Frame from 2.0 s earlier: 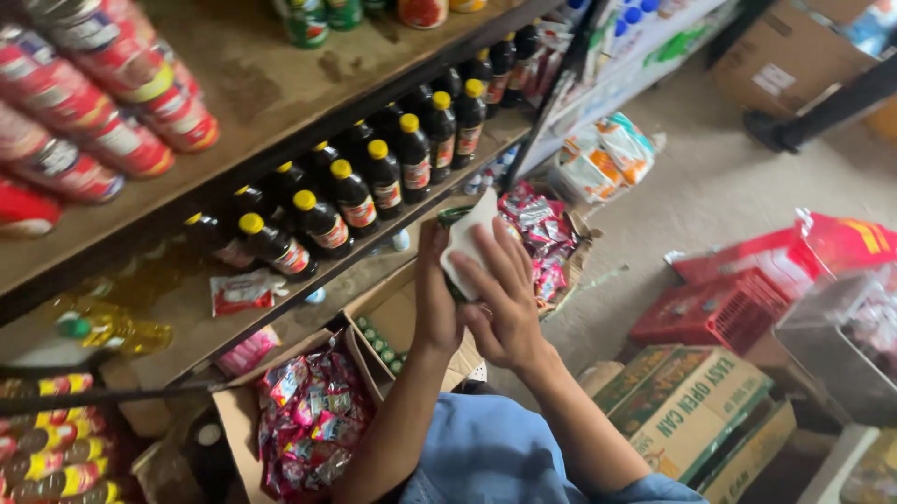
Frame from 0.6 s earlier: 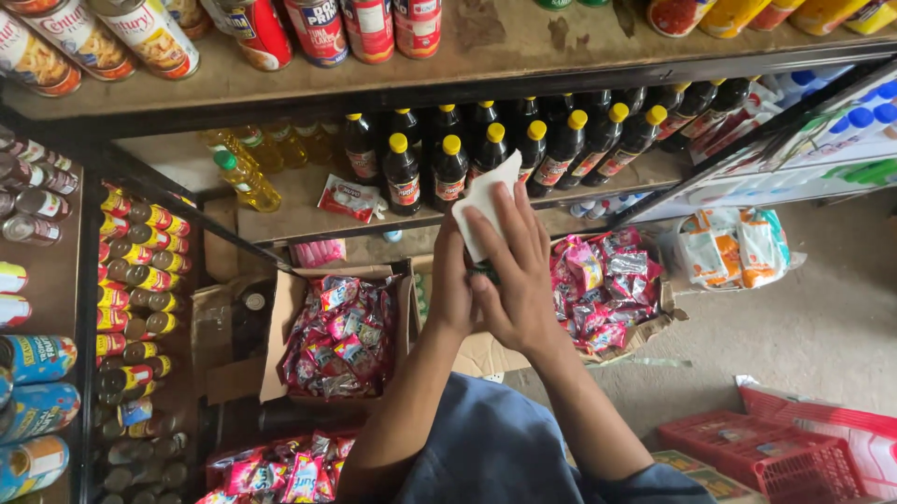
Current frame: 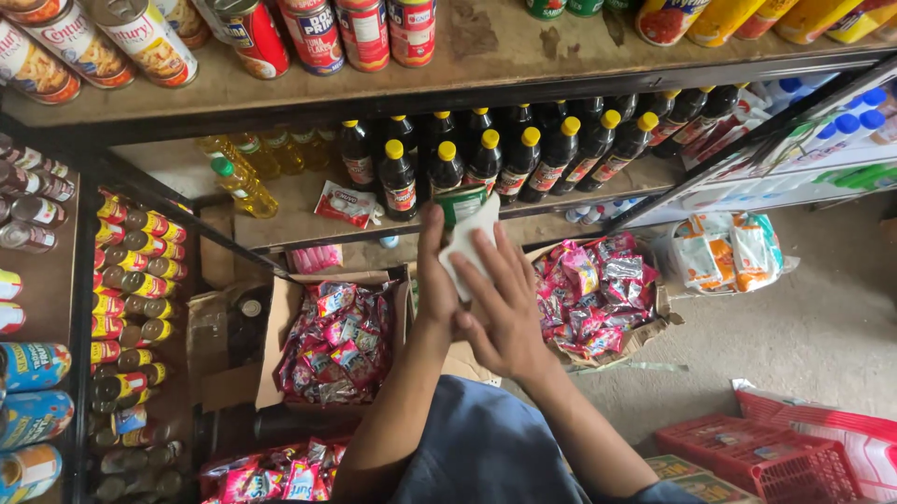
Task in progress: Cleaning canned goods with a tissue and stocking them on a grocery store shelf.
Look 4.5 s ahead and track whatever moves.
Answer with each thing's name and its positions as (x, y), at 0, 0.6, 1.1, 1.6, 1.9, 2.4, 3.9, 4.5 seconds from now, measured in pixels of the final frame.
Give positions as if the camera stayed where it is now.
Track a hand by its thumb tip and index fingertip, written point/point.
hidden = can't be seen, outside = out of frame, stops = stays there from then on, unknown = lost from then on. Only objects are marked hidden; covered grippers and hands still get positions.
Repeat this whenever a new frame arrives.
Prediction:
green Mega sardines can: (464, 224) (470, 227) (476, 231) (484, 242) (496, 251) (484, 248) stops
white tissue: (471, 241) (476, 252) (483, 235) (506, 225) (531, 252) (518, 272) (507, 249) (512, 251)
left hand: (449, 198)/(444, 190) (458, 213)/(452, 197) (459, 205)/(493, 201) (480, 216)/(492, 189) (538, 283)/(508, 212) (523, 255)/(497, 216) (522, 247)/(502, 215) (522, 247)/(499, 214)
right hand: (461, 321)/(453, 260) (472, 323)/(462, 262) (475, 308)/(467, 249) (497, 278)/(502, 226) (513, 268)/(522, 249) (523, 288)/(505, 261) (505, 305)/(488, 256) (509, 301)/(494, 253)

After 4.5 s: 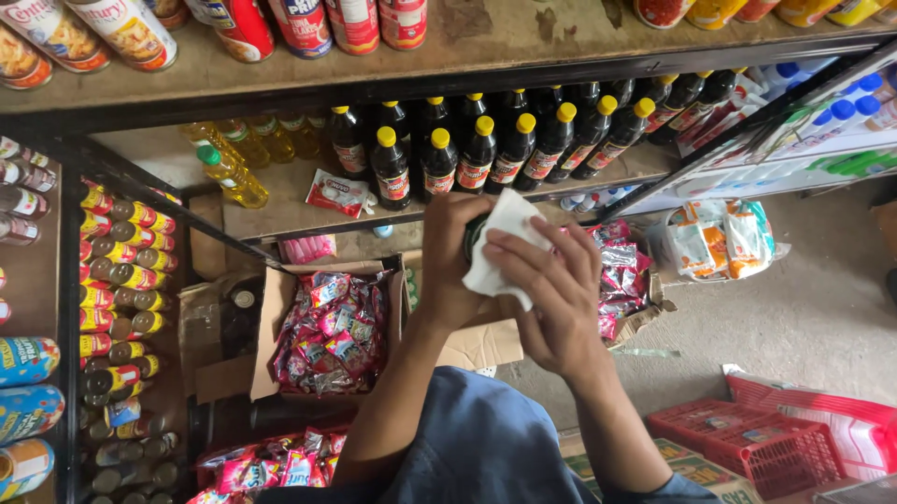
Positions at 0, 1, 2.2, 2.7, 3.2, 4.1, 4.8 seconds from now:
green Mega sardines can: (476, 238) (482, 238) (472, 234) (462, 227) (458, 236) (460, 228) (463, 217)
white tissue: (506, 246) (513, 238) (503, 246) (475, 261) (485, 252) (485, 249) (533, 234)
left hand: (516, 242)/(493, 207) (524, 238)/(501, 209) (513, 240)/(485, 199) (490, 234)/(474, 196) (498, 245)/(469, 208) (503, 238)/(474, 205) (519, 231)/(469, 184)
right hand: (504, 297)/(487, 248) (515, 291)/(494, 239) (514, 292)/(484, 247) (483, 320)/(455, 267) (497, 300)/(468, 254) (490, 300)/(459, 244) (554, 247)/(530, 227)

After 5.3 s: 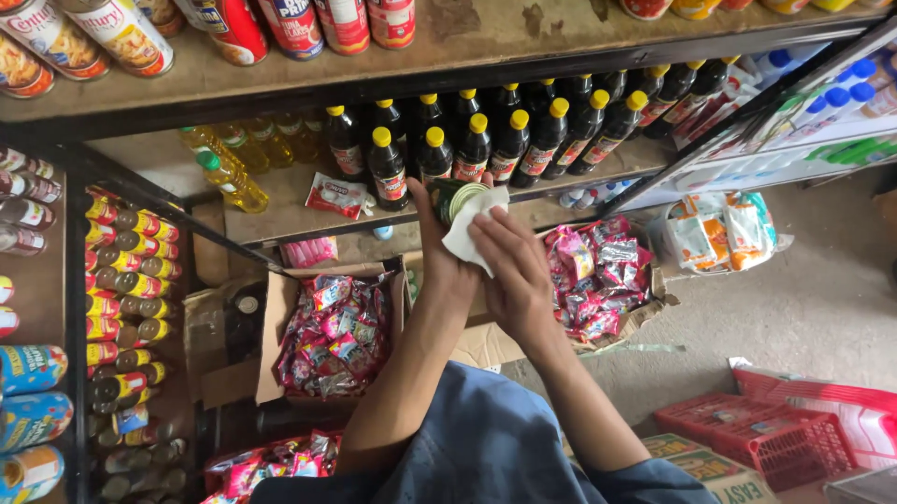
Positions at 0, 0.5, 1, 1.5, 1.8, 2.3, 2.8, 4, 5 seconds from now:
green Mega sardines can: (457, 204) (456, 213) (455, 211) (445, 211) (444, 213) (439, 216) hidden (427, 201) (421, 217)
white tissue: (475, 228) (488, 220) (469, 216) (468, 233) (462, 228) (467, 227) (462, 219) (439, 237) (451, 230)
left hand: (412, 177)/(472, 176) (429, 168)/(485, 179) (428, 180)/(477, 187) (433, 182)/(491, 189) (431, 182)/(491, 193) (424, 187)/(480, 192) (436, 190)/(487, 191) (413, 185)/(463, 189) (404, 184)/(467, 189)
right hand: (473, 257)/(473, 235) (487, 277)/(480, 221) (456, 283)/(458, 221) (467, 298)/(455, 239) (461, 295)/(450, 235) (470, 285)/(455, 231) (463, 277)/(449, 225) (443, 294)/(426, 247) (454, 282)/(438, 237)

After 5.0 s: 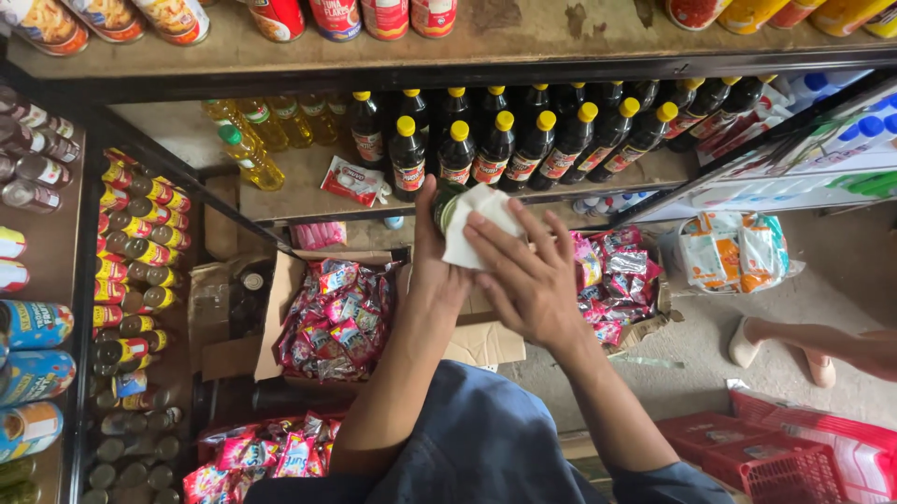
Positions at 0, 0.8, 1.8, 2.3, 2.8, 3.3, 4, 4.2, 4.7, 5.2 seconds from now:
green Mega sardines can: (450, 210) (470, 217) (567, 78) outside outside outside hidden hidden hidden hidden
white tissue: (478, 225) (506, 221) (612, 128) outside outside (591, 73) (562, 213) (569, 257) (540, 292) (494, 308)
left hand: (433, 174)/(497, 185) (450, 178)/(485, 186) (574, 76)/(538, 47) outside outside outside (565, 222)/(562, 191) (567, 256)/(564, 228) (528, 276)/(521, 262) (457, 318)/(452, 310)
right hand: (476, 278)/(464, 232) (509, 269)/(494, 227) (619, 135)/(609, 124) outside outside outside (569, 224)/(570, 186) (565, 258)/(569, 234) (536, 295)/(541, 287) (496, 308)/(501, 303)

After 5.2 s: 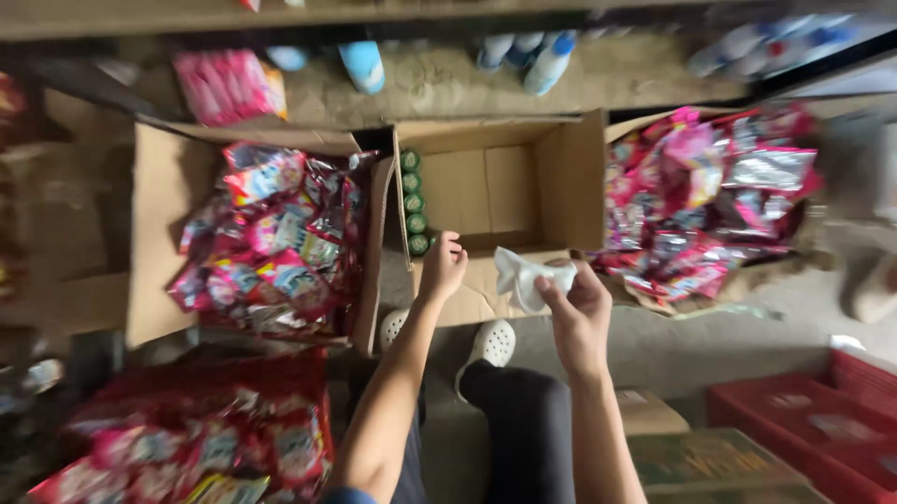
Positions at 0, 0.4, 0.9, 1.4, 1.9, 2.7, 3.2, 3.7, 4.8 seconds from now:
white tissue: (530, 279) (528, 269) (554, 262) (809, 357) hidden hidden hidden hidden hidden
green Mega sardines can: hidden (445, 239) (478, 214) (649, 333) hidden hidden hidden hidden hidden
left hand: (462, 252)/(457, 237) (446, 244)/(443, 223) (483, 231)/(475, 198) (666, 299)/(667, 217) unknown
right hand: (534, 280)/(546, 271) (535, 269)/(542, 266) (562, 271)/(577, 264) (743, 481)/(743, 435) unknown

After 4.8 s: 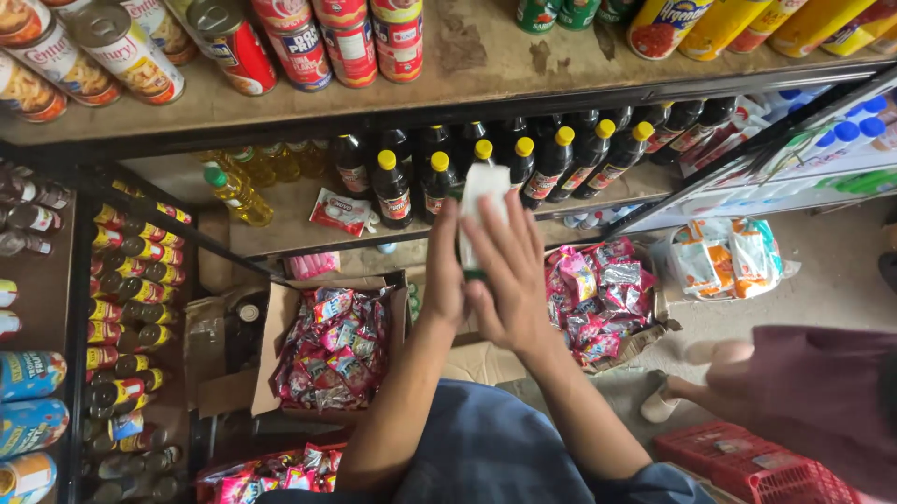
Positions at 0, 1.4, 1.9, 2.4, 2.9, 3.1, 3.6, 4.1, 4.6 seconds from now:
white tissue: (484, 207) (435, 225) (443, 227) (447, 191) (455, 189) (442, 231) (453, 223) (457, 208) (463, 210)
green Mega sardines can: (474, 245) (421, 185) (434, 195) (442, 226) (449, 232) (435, 195) (448, 192) (448, 204) (447, 215)
left hand: (472, 220)/(478, 189) (394, 159)/(394, 154) (420, 186)/(433, 173) (438, 202)/(438, 176) (434, 200)/(444, 178) (411, 179)/(411, 163) (419, 194)/(432, 193) (428, 204)/(471, 191) (425, 200)/(473, 201)
right hand: (471, 292)/(464, 221) (423, 301)/(418, 242) (435, 297)/(428, 238) (437, 272)/(428, 206) (440, 270)/(432, 206) (431, 301)/(423, 246) (450, 294)/(435, 238) (449, 282)/(432, 228) (450, 282)/(440, 222)

